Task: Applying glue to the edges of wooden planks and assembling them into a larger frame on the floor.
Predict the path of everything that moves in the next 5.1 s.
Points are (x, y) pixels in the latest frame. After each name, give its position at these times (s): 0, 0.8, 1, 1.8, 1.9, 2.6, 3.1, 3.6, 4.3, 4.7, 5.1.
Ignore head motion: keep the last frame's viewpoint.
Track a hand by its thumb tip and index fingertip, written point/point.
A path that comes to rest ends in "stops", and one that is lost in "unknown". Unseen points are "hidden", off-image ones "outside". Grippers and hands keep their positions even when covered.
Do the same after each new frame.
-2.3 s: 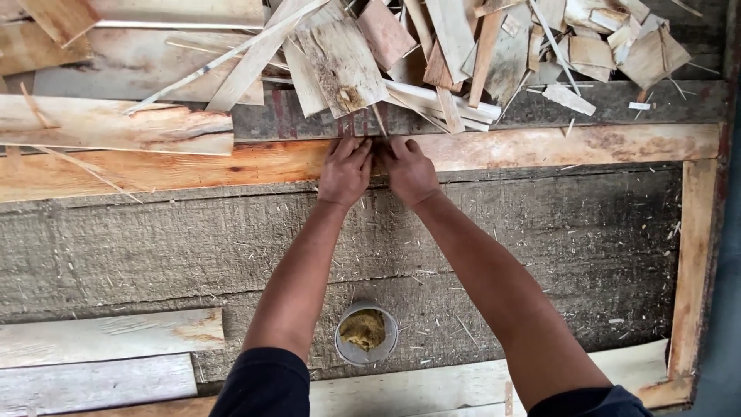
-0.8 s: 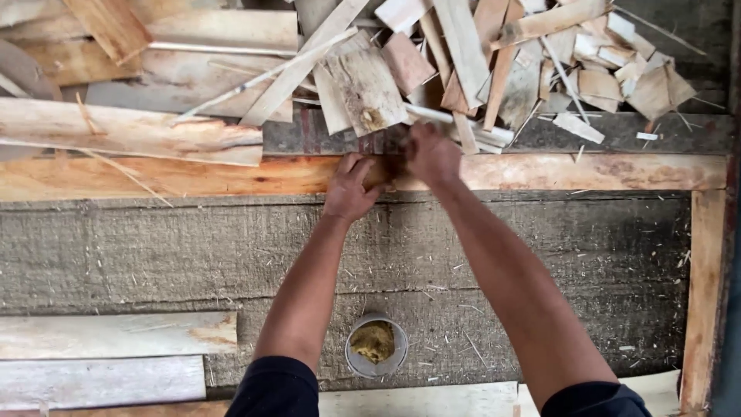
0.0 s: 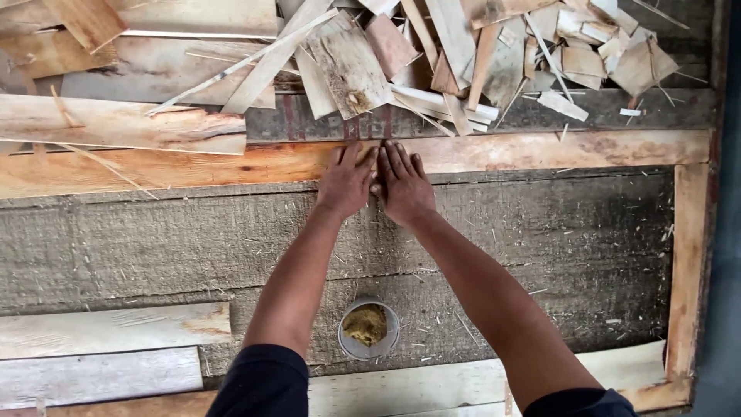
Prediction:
small plastic cup of yellow glue: (368, 329) (368, 329) (368, 329) (368, 329) (368, 329) (368, 329) (368, 329) (365, 337) (315, 404) outside outside
left hand: (373, 174)/(378, 152) (366, 174)/(375, 162) (367, 175)/(374, 165) (371, 164)/(362, 158) (368, 164)/(359, 158) (356, 161)/(369, 143) (339, 216)/(341, 211) (363, 355)/(338, 332) outside/(296, 393) outside outside
right hand: (370, 186)/(379, 152) (372, 196)/(380, 155) (368, 197)/(377, 161) (381, 181)/(380, 157) (381, 181)/(378, 155) (372, 182)/(376, 150) (408, 239)/(408, 217) (388, 332)/(386, 308) (346, 387)/(348, 365) outside/(257, 405) outside/(180, 401)

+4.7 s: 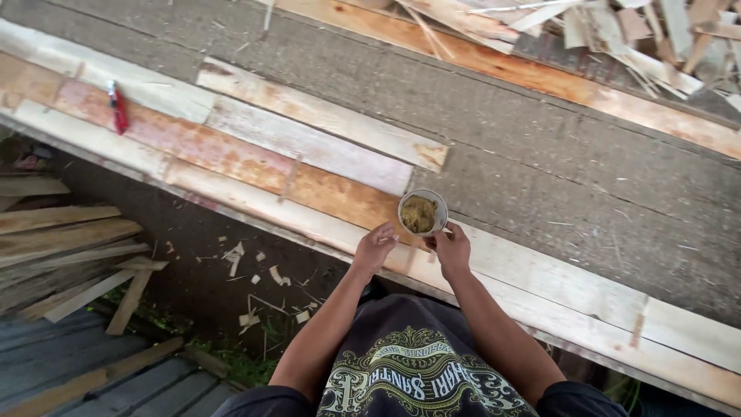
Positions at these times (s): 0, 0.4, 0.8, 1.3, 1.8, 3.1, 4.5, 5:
small plastic cup of yellow glue: (423, 213) (371, 182) (349, 141) (333, 84) (310, 65) (289, 36) (308, 28) (308, 28)
left hand: (399, 237)/(390, 223) (333, 228)/(329, 221) (287, 197)/(285, 194) (208, 143)/(211, 140) (226, 117)/(233, 113) (266, 41)/(275, 41) (374, 1)/(377, 13) (385, 17)/(386, 25)
right hand: (437, 233)/(442, 224) (389, 201)/(397, 192) (363, 163)/(373, 156) (343, 107)/(356, 105) (317, 92)/(336, 93) (307, 40)/(312, 39) (385, 30)/(389, 34) (380, 42)/(385, 39)

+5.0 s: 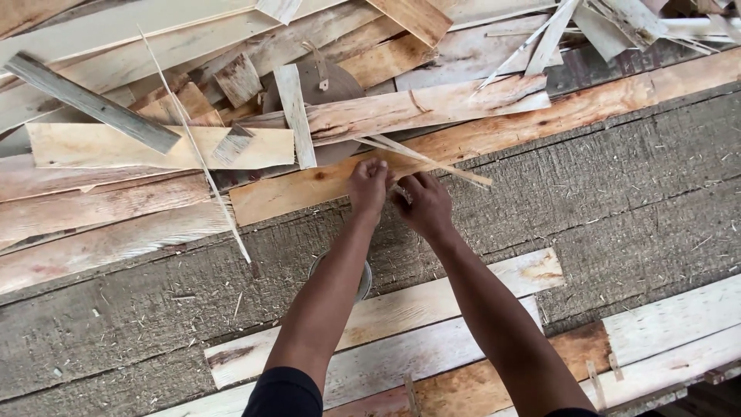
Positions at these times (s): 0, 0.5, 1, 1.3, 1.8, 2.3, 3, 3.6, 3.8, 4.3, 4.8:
split thin wood sliver: (431, 162) (422, 163) (453, 186) (424, 104) (394, 62) stops
long brown paper tape strip: (383, 162) (385, 160) (382, 160) (381, 161) (384, 162) (376, 152) (378, 152) (381, 152) (383, 152) (392, 228) (348, 327)
left hand: (383, 163)/(379, 161) (387, 171)/(393, 171) (388, 185)/(391, 185) (389, 187)/(383, 181) (386, 181)/(387, 171) (382, 162)/(378, 137) (373, 165)/(374, 150) (375, 170)/(380, 155) (375, 167)/(383, 150) (380, 199)/(380, 196) (337, 322)/(340, 314)
right hand: (393, 192)/(399, 186) (420, 168)/(419, 160) (486, 201)/(486, 195) (449, 121)/(459, 99) (376, 150)/(387, 142) (382, 137)/(383, 136) (380, 143)/(383, 145) (387, 145)/(388, 145) (387, 153)/(387, 153) (379, 191)/(382, 190) (343, 283)/(343, 281)

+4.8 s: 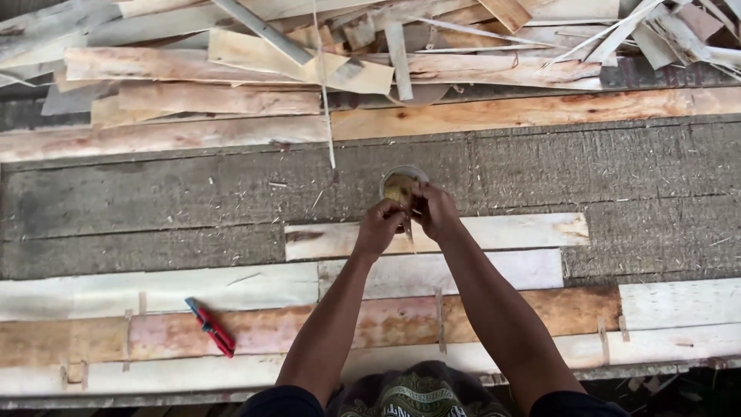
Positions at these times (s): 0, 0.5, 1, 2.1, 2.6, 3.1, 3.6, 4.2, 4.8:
long thin pale wood stick: (323, 81) (323, 81) (323, 81) (318, 60) (335, 19) (335, 19) (335, 19) hidden hidden
long brown paper tape strip: (409, 222) (352, 231) (333, 232) (337, 129) (355, 103) (365, 96) (350, 97) (365, 170) (397, 228)
left hand: (403, 213)/(405, 210) (339, 215)/(340, 216) (318, 215)/(324, 216) (323, 121)/(337, 126) (316, 98)/(327, 100) (300, 102)/(314, 106) (280, 96)/(291, 101) (365, 167)/(365, 176) (383, 208)/(385, 209)
right hand: (413, 188)/(412, 188) (356, 238)/(363, 241) (332, 241)/(337, 242) (342, 133)/(345, 135) (370, 112)/(367, 111) (378, 105)/(375, 104) (361, 107)/(359, 101) (376, 179)/(370, 175) (403, 239)/(406, 246)

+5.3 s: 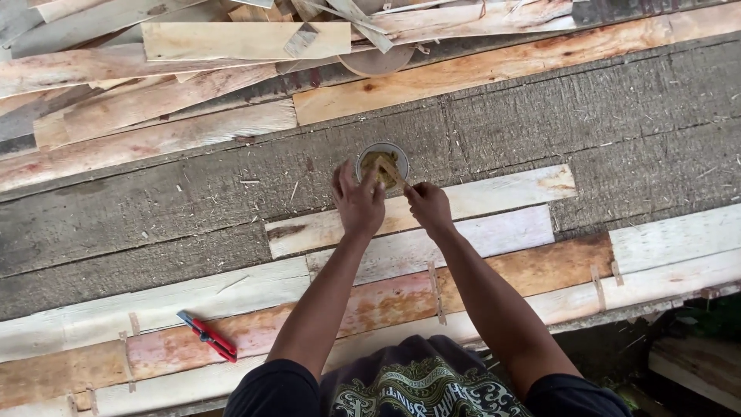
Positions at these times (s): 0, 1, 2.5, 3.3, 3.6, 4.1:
long brown paper tape strip: (394, 174) (401, 176) (305, 93) (312, 100) (312, 106) (310, 110)
left hand: (379, 183)/(376, 163) (408, 200)/(397, 165) (316, 153)/(290, 127) (313, 150)/(290, 126) (312, 148)/(294, 125) (307, 141)/(291, 123)
right hand: (404, 185)/(408, 197) (414, 186)/(416, 191) (324, 103)/(325, 112) (328, 108)/(330, 116) stops

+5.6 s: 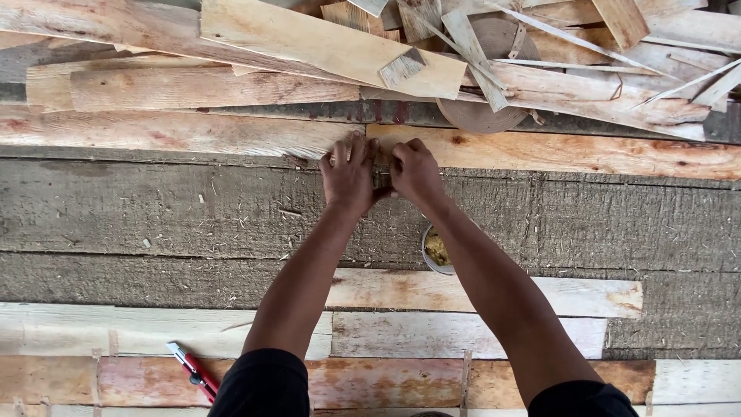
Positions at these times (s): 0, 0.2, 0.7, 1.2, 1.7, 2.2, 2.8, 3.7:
long brown paper tape strip: (380, 151) (376, 151) (384, 146) (387, 147) (389, 147) (418, 189) (452, 272) (449, 243)
left hand: (396, 192)/(375, 142) (389, 193)/(371, 141) (395, 198)/(365, 142) (398, 179)/(362, 132) (396, 195)/(377, 143) (398, 192)/(393, 175) (440, 266)/(438, 264) (470, 292)/(467, 245)
right hand: (393, 162)/(395, 160) (386, 177)/(385, 168) (398, 158)/(400, 162) (397, 157)/(401, 160) (398, 157)/(401, 161) (440, 204)/(430, 195) (465, 281)/(468, 276) (466, 243)/(467, 240)

